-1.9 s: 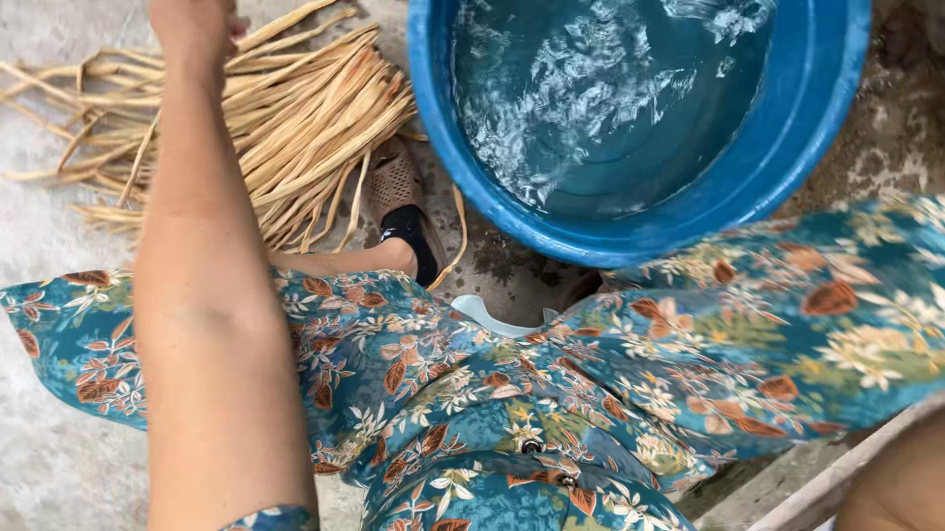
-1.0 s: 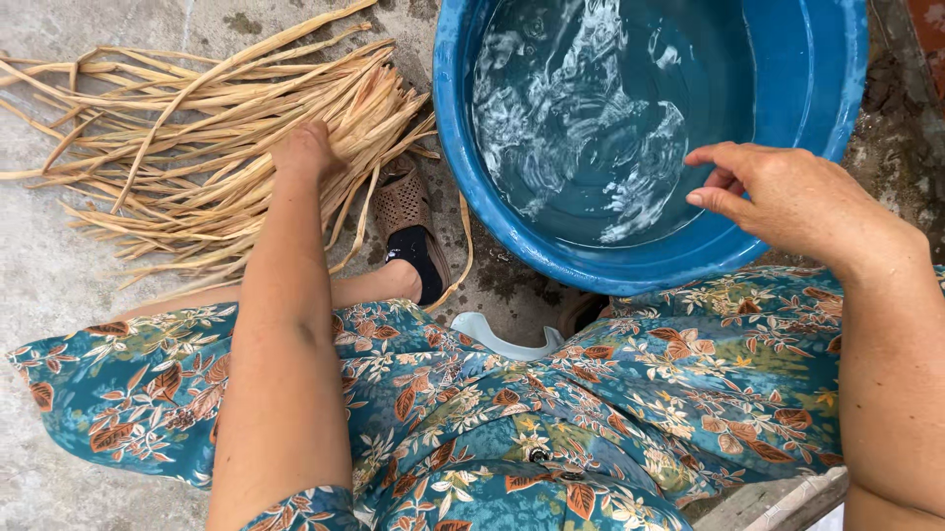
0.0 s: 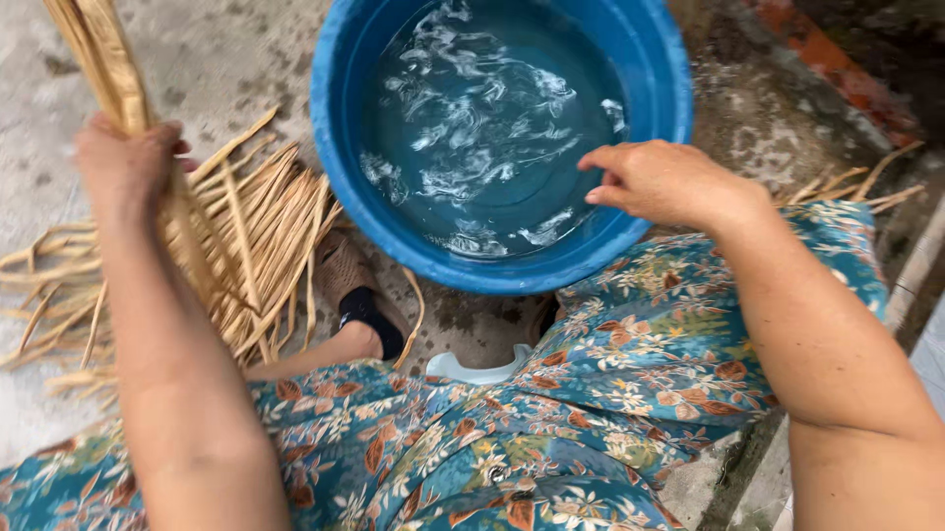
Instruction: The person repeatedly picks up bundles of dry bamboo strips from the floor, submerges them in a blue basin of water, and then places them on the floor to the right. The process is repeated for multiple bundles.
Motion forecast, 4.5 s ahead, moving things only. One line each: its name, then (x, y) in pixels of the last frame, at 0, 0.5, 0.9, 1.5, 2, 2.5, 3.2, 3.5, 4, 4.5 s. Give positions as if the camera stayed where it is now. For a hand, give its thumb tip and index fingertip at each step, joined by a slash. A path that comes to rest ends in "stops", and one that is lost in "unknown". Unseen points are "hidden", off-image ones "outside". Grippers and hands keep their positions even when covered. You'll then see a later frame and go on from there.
bundle of dry bamboo strips: (155, 170) (434, 36) (485, 89) (475, 92) (461, 75) (479, 106) (502, 118) (499, 140) (498, 145) (436, 115)
left hand: (176, 118)/(161, 110) (502, 93)/(529, 78) (419, 178)/(402, 146) (493, 187)/(493, 189) (482, 150)/(502, 151) (492, 146)/(510, 146) (505, 180)/(506, 179) (499, 178)/(485, 178) (546, 242)/(530, 227) (447, 126)/(479, 121)
right hand: (592, 197)/(585, 166) (622, 185)/(619, 156) (627, 134)/(630, 121) (497, 168)/(503, 179) (483, 134)/(485, 143) (497, 147)/(491, 159) (519, 159)/(514, 159) (464, 223)/(468, 230) (490, 161)/(496, 172) (449, 130)/(458, 113)

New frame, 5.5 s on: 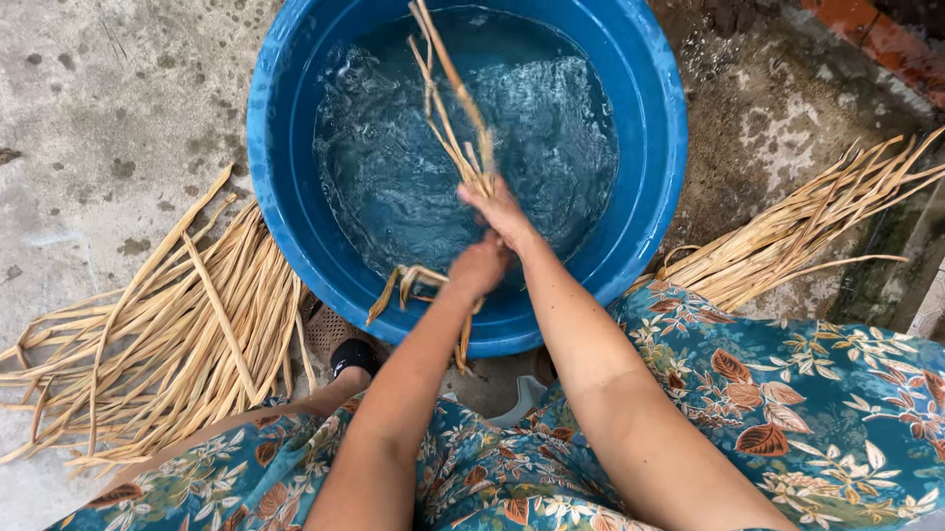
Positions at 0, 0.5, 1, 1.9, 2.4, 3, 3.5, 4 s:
bundle of dry bamboo strips: (475, 184) (416, 189) (446, 204) (441, 151) (445, 158) (447, 159) (428, 164) (428, 170)
left hand: (517, 243)/(495, 228) (412, 159)/(437, 150) (443, 183)/(461, 193) (415, 144)/(357, 105) (451, 213)/(440, 205) (370, 143)/(378, 143) (437, 233)/(437, 233) (426, 217)/(432, 212)
right hand: (464, 183)/(479, 162) (409, 186)/(421, 165) (433, 179)/(424, 182) (476, 135)/(469, 132) (461, 175)/(464, 169) (525, 142)/(520, 142) (476, 193)/(473, 190) (458, 222)/(453, 224)

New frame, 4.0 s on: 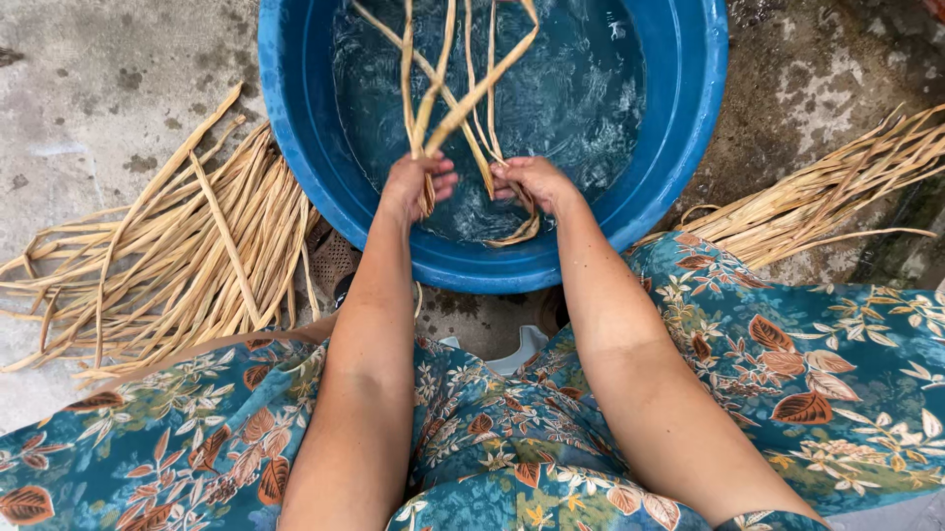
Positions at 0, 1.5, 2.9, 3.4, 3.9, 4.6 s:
bundle of dry bamboo strips: (450, 100) (474, 121) (470, 127) (466, 107) (574, 126) (458, 35)
left hand: (445, 153)/(451, 148) (509, 173)/(511, 181) (499, 171)/(508, 170) (469, 207)/(463, 205) (532, 217)/(517, 210) (440, 179)/(433, 175)
right hand: (478, 160)/(472, 163) (524, 80)/(511, 73) (487, 126)/(483, 127) (462, 145)/(488, 141) (595, 54)/(589, 68) (436, 162)/(438, 164)

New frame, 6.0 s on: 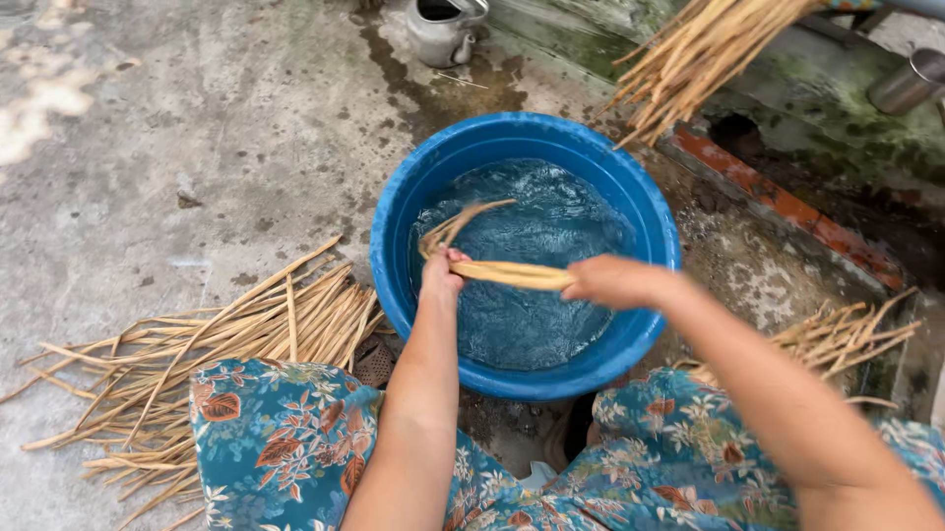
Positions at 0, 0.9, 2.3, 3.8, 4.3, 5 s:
bundle of dry bamboo strips: hidden hidden hidden (230, 358) (198, 283) (478, 248)
left hand: (444, 228)/(454, 232) (459, 270)/(467, 274) (243, 319)/(231, 317) (283, 337)/(259, 319) (229, 247)/(220, 240) (473, 255)/(490, 218)

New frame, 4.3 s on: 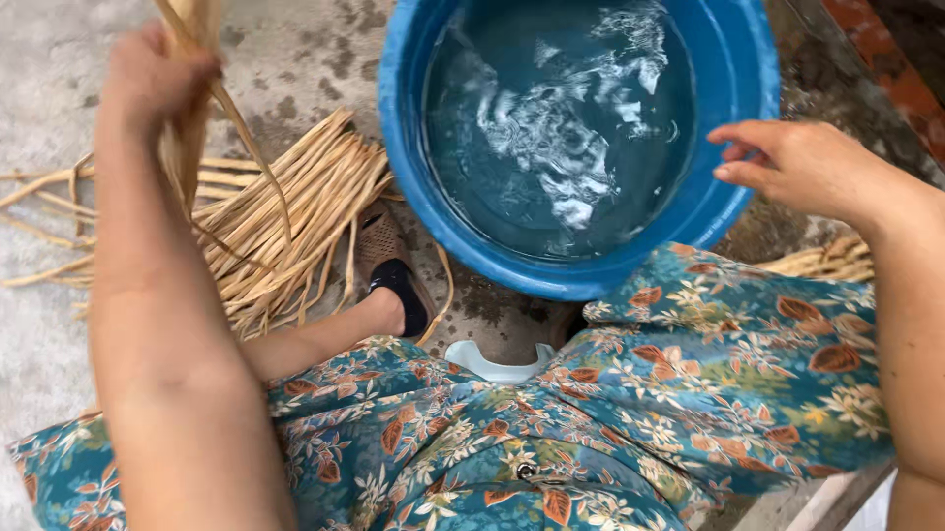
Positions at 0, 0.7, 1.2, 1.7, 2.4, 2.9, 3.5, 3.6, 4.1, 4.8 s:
bundle of dry bamboo strips: (186, 111) (552, 103) (537, 110) (541, 122) (524, 123) (531, 136) (572, 144) (525, 138) (529, 141) (565, 178)
left hand: (222, 62)/(206, 48) (551, 114)/(584, 62) (534, 171)/(510, 173) (560, 149)/(585, 161) (522, 128)/(545, 143) (552, 160)/(542, 167) (558, 148)/(568, 168) (515, 121)/(545, 142) (528, 126)/(555, 129) (575, 220)/(564, 214)
right hand: (722, 175)/(719, 136) (760, 222)/(757, 191) (606, 146)/(627, 134) (573, 147)/(568, 150) (524, 160)/(529, 140) (577, 140)/(559, 146) (554, 142)/(552, 153) (519, 140)/(529, 138) (528, 141)/(534, 128) (558, 146)/(562, 144)

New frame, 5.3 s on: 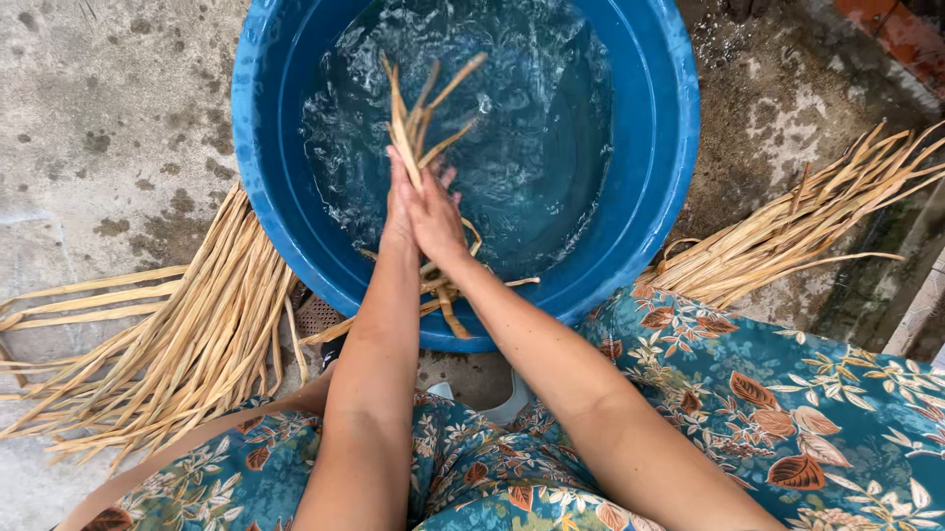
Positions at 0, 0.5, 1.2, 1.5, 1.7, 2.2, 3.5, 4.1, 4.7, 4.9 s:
bundle of dry bamboo strips: (419, 192) (417, 205) (496, 243) (456, 186) (453, 184) (463, 187) (468, 183) (463, 185) (465, 190) (456, 186)
left hand: (393, 129)/(440, 136) (403, 156)/(433, 153) (531, 196)/(524, 216) (387, 71)/(379, 52) (434, 178)/(394, 152) (475, 224)/(468, 222) (488, 233)/(487, 233) (487, 230)/(490, 220) (486, 234)/(489, 229) (479, 216)/(478, 210)
right hand: (411, 169)/(419, 137) (408, 179)/(408, 155) (498, 121)/(491, 144) (580, 57)/(547, 59) (494, 146)/(493, 148) (461, 212)/(473, 196) (456, 229)/(458, 228) (468, 196)/(466, 204) (484, 171)/(479, 174) (448, 239)/(449, 232)

